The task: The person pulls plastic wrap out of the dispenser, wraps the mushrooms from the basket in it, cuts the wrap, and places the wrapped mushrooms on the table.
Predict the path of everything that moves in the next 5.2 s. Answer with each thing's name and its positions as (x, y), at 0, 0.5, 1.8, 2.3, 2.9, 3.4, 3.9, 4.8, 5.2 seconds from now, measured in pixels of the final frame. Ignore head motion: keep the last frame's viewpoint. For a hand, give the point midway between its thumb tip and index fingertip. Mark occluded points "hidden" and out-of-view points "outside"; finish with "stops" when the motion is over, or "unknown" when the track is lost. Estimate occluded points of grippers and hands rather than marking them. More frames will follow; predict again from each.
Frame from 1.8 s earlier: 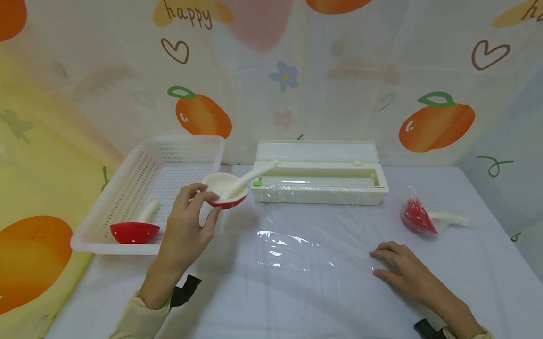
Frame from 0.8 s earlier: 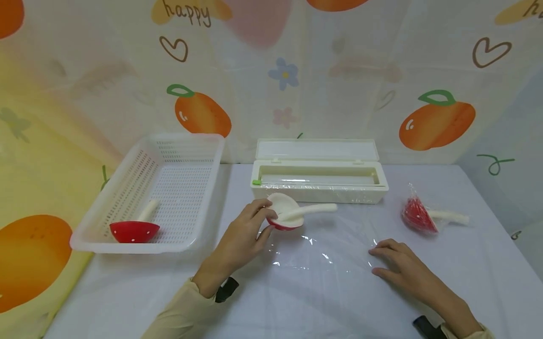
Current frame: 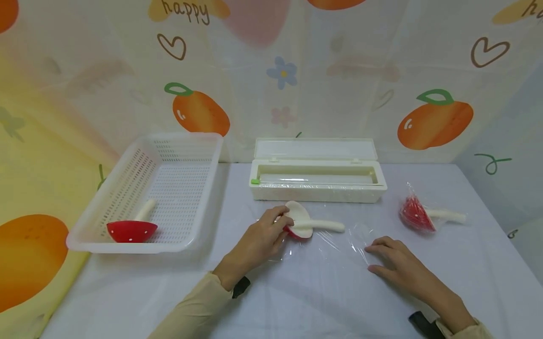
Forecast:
red-capped toy mushroom with white stem: (305, 223) (303, 231) (303, 231) (303, 231) (302, 218) (300, 213) stops
sheet of clear plastic wrap: (321, 236) (321, 236) (321, 235) (321, 231) (318, 217) (317, 211) stops
left hand: (284, 228) (275, 231) (262, 252) (263, 239) (265, 227) (269, 211) (277, 200) (286, 205) (285, 194)
right hand: (360, 258) (361, 259) (362, 270) (362, 262) (360, 240) (355, 223) (351, 207) (322, 217) (326, 218)

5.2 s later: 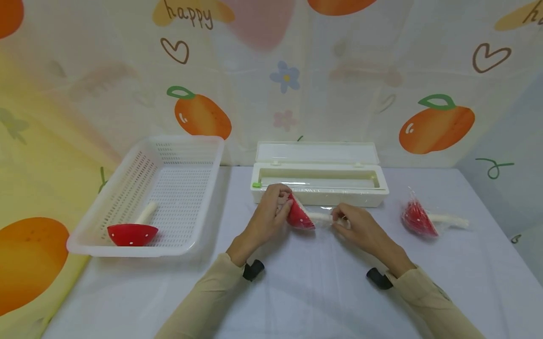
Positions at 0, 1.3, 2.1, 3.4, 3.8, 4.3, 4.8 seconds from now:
red-capped toy mushroom with white stem: (305, 215) (311, 195) (316, 194) (312, 173) (312, 173) (314, 185) (314, 198)
sheet of clear plastic wrap: (318, 212) (321, 197) (323, 196) (321, 177) (322, 178) (323, 187) (324, 199)
left hand: (286, 197) (298, 196) (304, 193) (300, 171) (300, 172) (300, 180) (298, 194)
right hand: (328, 222) (332, 205) (331, 209) (338, 179) (341, 178) (344, 184) (342, 200)

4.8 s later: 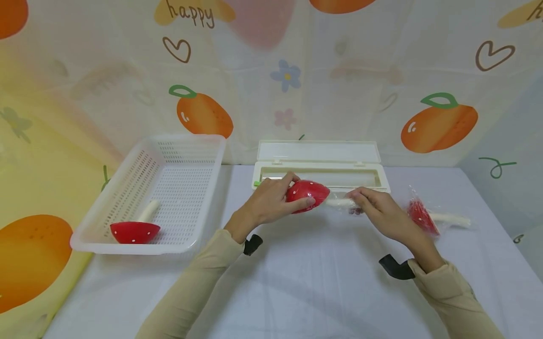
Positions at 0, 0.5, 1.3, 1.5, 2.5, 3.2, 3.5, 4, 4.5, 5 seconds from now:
red-capped toy mushroom with white stem: (315, 197) (313, 209) (314, 219) (314, 220) (314, 221) (309, 219) stops
sheet of clear plastic wrap: (325, 198) (321, 207) (321, 213) (321, 214) (321, 214) (292, 210) stops
left hand: (299, 192) (301, 205) (292, 212) (292, 210) (284, 206) (258, 181) stops
right hand: (343, 199) (339, 214) (335, 225) (335, 226) (334, 227) (320, 203) (306, 197) (288, 186) (263, 186) (254, 183)

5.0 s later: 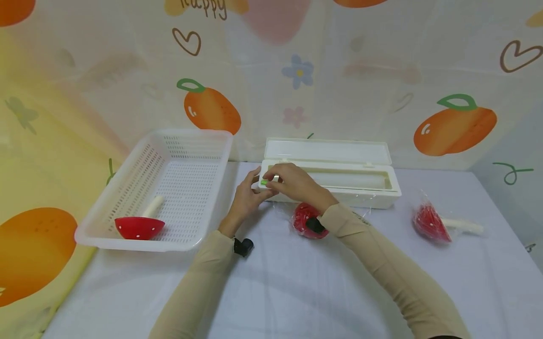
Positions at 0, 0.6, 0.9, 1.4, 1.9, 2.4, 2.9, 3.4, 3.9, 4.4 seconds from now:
green sliding cutter tab: (265, 182) (269, 183) (272, 182) (281, 183) (289, 183) (293, 184) (307, 185) (322, 186) (338, 186) (356, 187)
right hand: (261, 182) (266, 183) (268, 183) (277, 185) (285, 185) (288, 186) (301, 187) (318, 188) (334, 188) (352, 189)

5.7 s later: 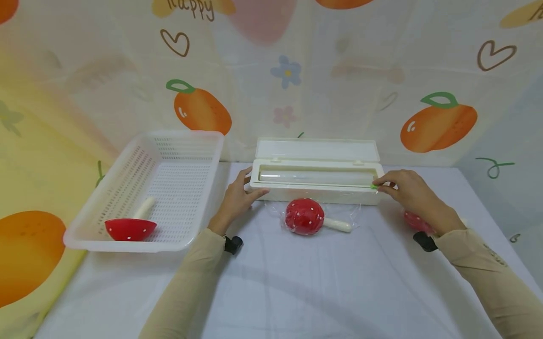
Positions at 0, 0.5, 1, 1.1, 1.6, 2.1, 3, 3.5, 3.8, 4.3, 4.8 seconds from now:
sheet of clear plastic wrap: (319, 211) (319, 211) (319, 211) (319, 211) (319, 209) (319, 210) (320, 212) (317, 213) (315, 214) (313, 221) (313, 224)
left hand: (257, 179) (257, 179) (256, 178) (257, 178) (264, 191) (272, 200) (270, 208) (264, 205) (274, 208) (284, 221) (284, 224)
right hand: (370, 188) (379, 188) (376, 186) (371, 187) (360, 194) (357, 191) (357, 191) (352, 193) (347, 205) (322, 228) (320, 232)

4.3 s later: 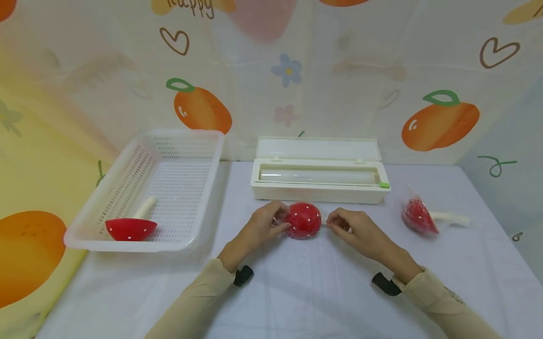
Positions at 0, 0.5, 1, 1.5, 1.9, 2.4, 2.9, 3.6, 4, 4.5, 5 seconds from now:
red-capped toy mushroom with white stem: (310, 220) (309, 222) (312, 224) (312, 222) (311, 225) (306, 225) (304, 231) (315, 232) (324, 236) (375, 236) (410, 242)
sheet of clear plastic wrap: (314, 221) (314, 224) (315, 225) (315, 223) (315, 227) (311, 228) (309, 232) (319, 234) (328, 237) (379, 237) (414, 243)
right hand: (323, 227) (321, 231) (321, 227) (323, 228) (324, 234) (321, 233) (317, 239) (330, 238) (339, 240) (387, 241) (426, 246)

